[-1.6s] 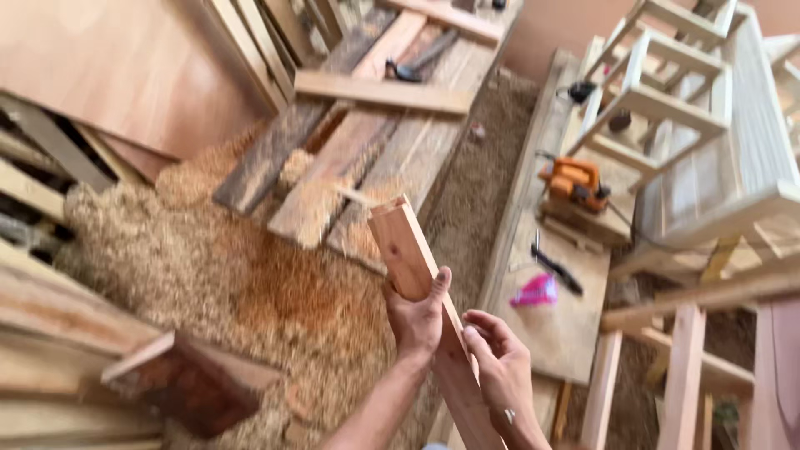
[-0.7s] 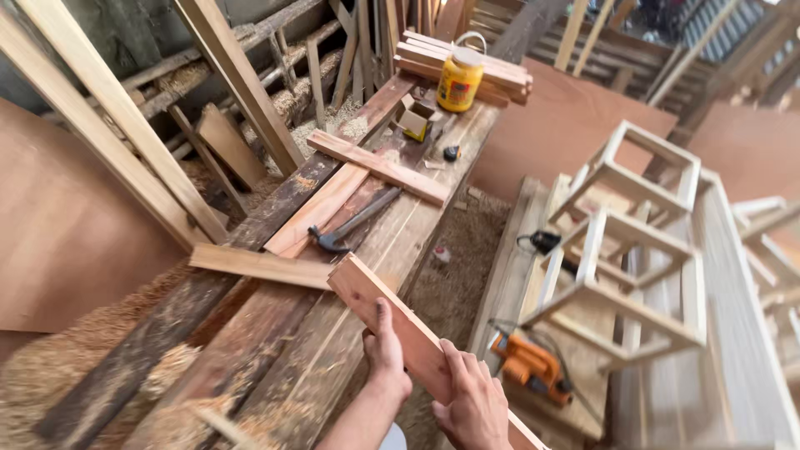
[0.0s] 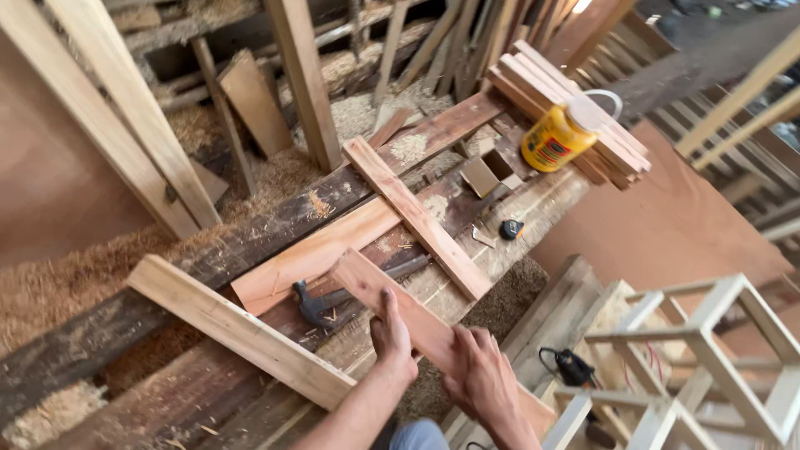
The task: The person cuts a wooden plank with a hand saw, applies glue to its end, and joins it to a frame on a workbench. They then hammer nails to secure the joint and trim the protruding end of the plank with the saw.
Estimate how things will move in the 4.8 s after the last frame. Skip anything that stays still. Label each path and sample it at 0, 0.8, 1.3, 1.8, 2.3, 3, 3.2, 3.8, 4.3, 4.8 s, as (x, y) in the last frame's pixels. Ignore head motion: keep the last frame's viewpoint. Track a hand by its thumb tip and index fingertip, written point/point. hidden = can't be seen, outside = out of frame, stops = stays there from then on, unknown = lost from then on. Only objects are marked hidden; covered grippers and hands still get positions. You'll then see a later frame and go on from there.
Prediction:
pinkish wooden plank with tenon ends: (438, 340) (452, 255) (458, 267) (470, 271) (488, 271) (490, 280) stops
small wooden glue spreader: (482, 236) (482, 236) (482, 236) (488, 253) (519, 213) (628, 105) (627, 98) (623, 82) (583, 96) (589, 95)
round translucent jar lid: (588, 112) (588, 112) (588, 112) (588, 112) (588, 112) (588, 112) (603, 127) (593, 137) (593, 137) (587, 142)
left hand: (385, 289)/(394, 305) (415, 245)/(413, 267) (430, 262)/(423, 284) (442, 262)/(428, 286) (472, 245)/(459, 251) (580, 157)/(573, 155) (615, 143)/(598, 123) (605, 156)/(599, 111) (606, 151)/(610, 108) (603, 164)/(599, 118)
right hand: (451, 380)/(456, 326) (478, 276)/(467, 253) (479, 248)/(481, 239) (487, 261)/(489, 257) (505, 231)/(514, 230) (596, 137)/(599, 131) (596, 112)/(600, 112) (598, 103)/(593, 108) (563, 113)/(563, 116) (566, 113)/(565, 117)

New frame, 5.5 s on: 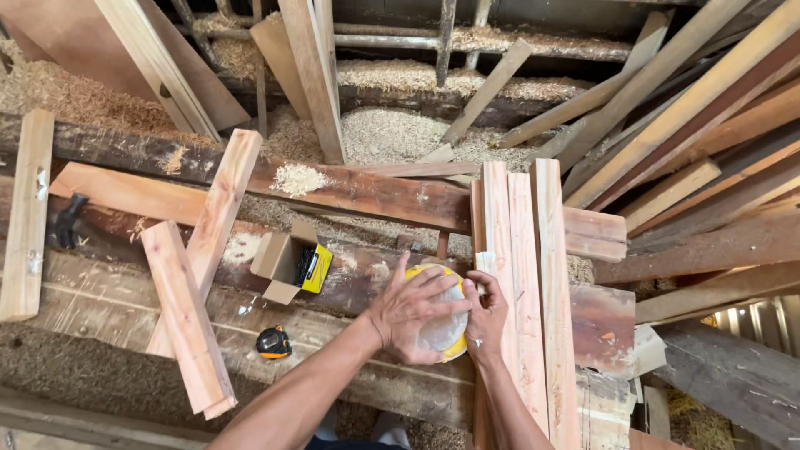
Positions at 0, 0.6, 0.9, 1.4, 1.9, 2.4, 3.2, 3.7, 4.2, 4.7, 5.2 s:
small wooden glue spreader: (484, 270) (492, 269) (487, 259) (483, 262) (475, 256) (456, 273) (428, 298) (443, 297) (405, 299) (443, 291) (452, 283)
round translucent jar lid: (438, 314) (451, 304) (441, 307) (430, 304) (366, 262) (329, 282) (328, 280) (362, 275) (331, 274) (350, 272) (350, 272)
left hand: (432, 357)/(469, 302) (473, 348)/(487, 274) (457, 344)/(482, 297) (437, 349)/(466, 290) (362, 240)/(350, 210) (304, 273)/(307, 242) (322, 271)/(305, 232) (360, 277)/(342, 230) (327, 269)/(307, 230) (354, 273)/(327, 227) (358, 279)/(330, 229)
right hand: (466, 284)/(467, 277) (473, 262)/(477, 262) (463, 276)/(471, 256) (458, 267)/(466, 262) (484, 282)/(473, 268) (426, 293)/(429, 299) (439, 290)/(440, 290) (461, 294)/(456, 300) (423, 294)/(419, 301) (462, 287)/(461, 301) (467, 281)/(467, 286)

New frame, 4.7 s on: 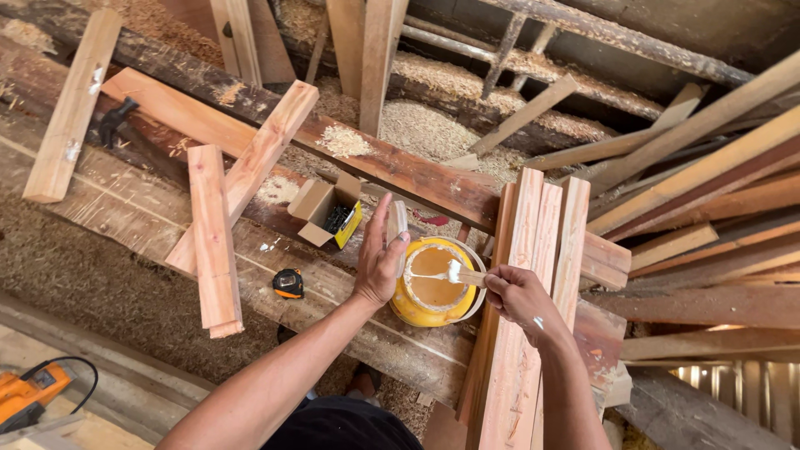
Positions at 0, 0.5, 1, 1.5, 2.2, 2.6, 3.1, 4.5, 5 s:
pinkish wooden plank with tenon ends: (214, 240) (214, 240) (214, 240) (214, 240) (214, 240) (214, 240) (213, 227) (148, 160) (156, 161)
small wooden glue spreader: (469, 276) (476, 272) (489, 257) (501, 249) (469, 219) (408, 203) (348, 197) (214, 96) (203, 83)
round translucent jar lid: (399, 234) (401, 234) (413, 246) (441, 273) (441, 280) hidden hidden (385, 253) (385, 253)
left hand: (405, 234)/(385, 190) (408, 240)/(387, 193) (431, 261)/(395, 200) (455, 303)/(436, 221) (467, 311)/(471, 260) (287, 217)/(247, 186) (215, 210)/(179, 201) (112, 195)/(132, 137) (119, 204)/(141, 142)
right hand: (487, 276)/(483, 289) (492, 273)/(487, 279) (504, 266)/(497, 274) (517, 261)/(507, 265) (487, 234)/(479, 238) (425, 220)/(415, 224) (354, 191)/(351, 199) (234, 104)/(222, 81) (220, 97)/(209, 73)

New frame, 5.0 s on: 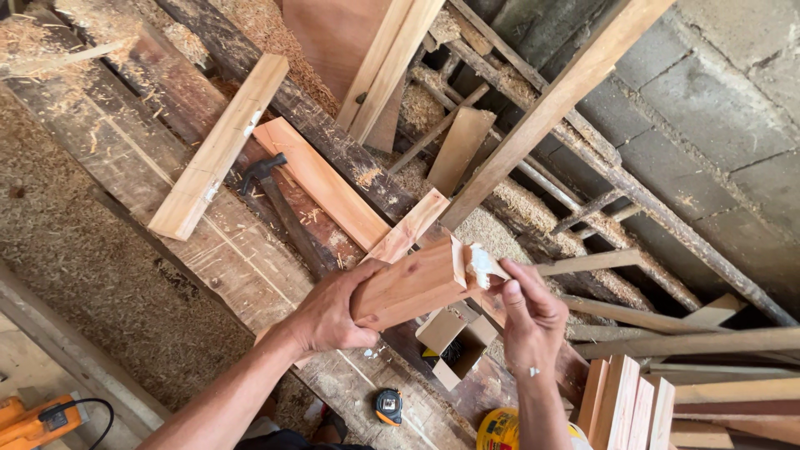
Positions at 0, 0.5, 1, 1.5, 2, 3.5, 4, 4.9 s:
pinkish wooden plank with tenon ends: (390, 292) (384, 304) (384, 308) (380, 304) (383, 305) (394, 306) (397, 300) (417, 299)
small wooden glue spreader: (491, 265) (482, 268) (497, 263) (510, 266) (490, 284) (492, 276) (513, 289) (559, 354)
left hand: (372, 342)/(390, 277) (360, 345)/(379, 285) (361, 353)/(380, 293) (360, 353)/(379, 295) (364, 350)/(383, 287) (372, 351)/(394, 288) (381, 345)/(398, 280) (432, 329)/(418, 272)
right hand: (505, 285)/(505, 263) (505, 284)/(502, 267) (519, 283)/(517, 268) (528, 294)/(530, 277) (503, 313)/(505, 291) (497, 307)/(502, 282) (518, 317)/(520, 292) (556, 381)/(542, 383)

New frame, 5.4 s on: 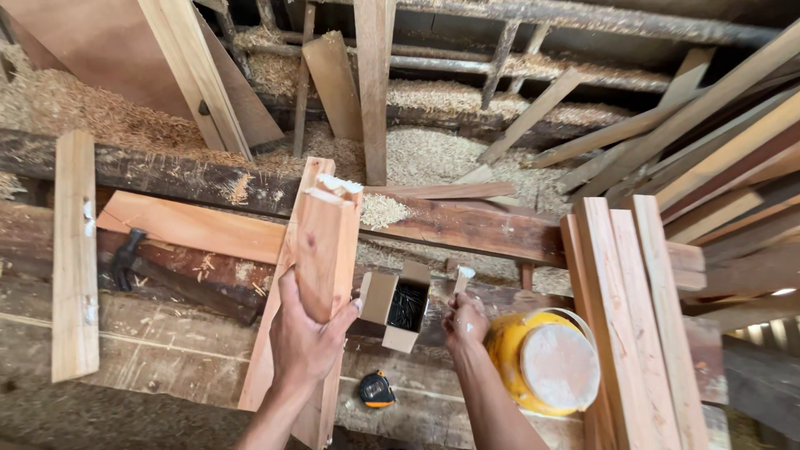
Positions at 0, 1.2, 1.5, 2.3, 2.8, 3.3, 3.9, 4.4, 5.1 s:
pinkish wooden plank with tenon ends: (321, 285) (114, 287) (147, 317) (219, 328) (187, 330) (179, 331) (175, 333) (142, 328) (28, 289)
pale wooden beam with mortises: (75, 255) (75, 255) (75, 255) (76, 239) (62, 241) (67, 240) (70, 240) (14, 246) outside
left hand: (355, 304)/(302, 268) (107, 267)/(111, 261) (97, 274)/(109, 287) (114, 339)/(75, 332) (72, 348)/(46, 329) (76, 351)/(53, 330) (80, 351)/(55, 329) (14, 359)/outside outside
right hand: (461, 291)/(458, 294) (148, 364)/(164, 283) (166, 348)/(147, 285) (230, 353)/(221, 306) (194, 359)/(195, 312) (185, 360)/(192, 308) (183, 363)/(182, 311) (155, 355)/(155, 315) (38, 320)/(54, 289)

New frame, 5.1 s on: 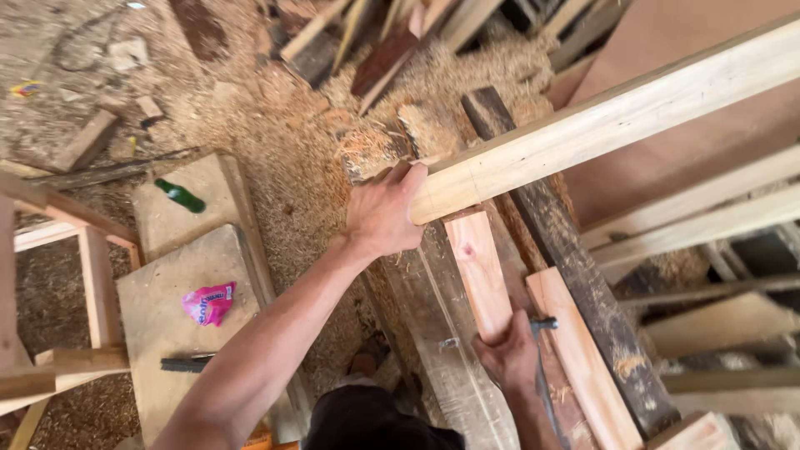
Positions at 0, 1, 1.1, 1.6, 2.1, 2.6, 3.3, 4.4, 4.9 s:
pinkish wooden plank with tenon ends: (490, 306) (429, 221) (431, 226) (445, 244) (455, 257) (448, 259) (439, 266) (440, 257) (442, 256)
pale wooden beam with mortises: (600, 125) (592, 119) (606, 136) (609, 142) (596, 149) (610, 155) (594, 182) (588, 163) (584, 159)
claw hammer: (542, 369) (542, 369) (542, 369) (540, 366) (535, 369) (677, 393) (795, 349) outside hidden
left hand: (404, 224)/(415, 181) (381, 157)/(426, 114) (393, 162)/(442, 122) (414, 157)/(450, 117) (402, 177)/(456, 129) (405, 176)/(445, 135) (398, 175)/(437, 137) (415, 165)/(440, 126) (404, 173)/(429, 137)
right hand: (475, 334)/(503, 326) (396, 250)/(442, 208) (409, 267)/(446, 220) (507, 338)/(531, 323) (506, 374)/(531, 367) (607, 330)/(607, 341) (639, 202)/(637, 203) (659, 170)/(649, 182) outside/(774, 189)

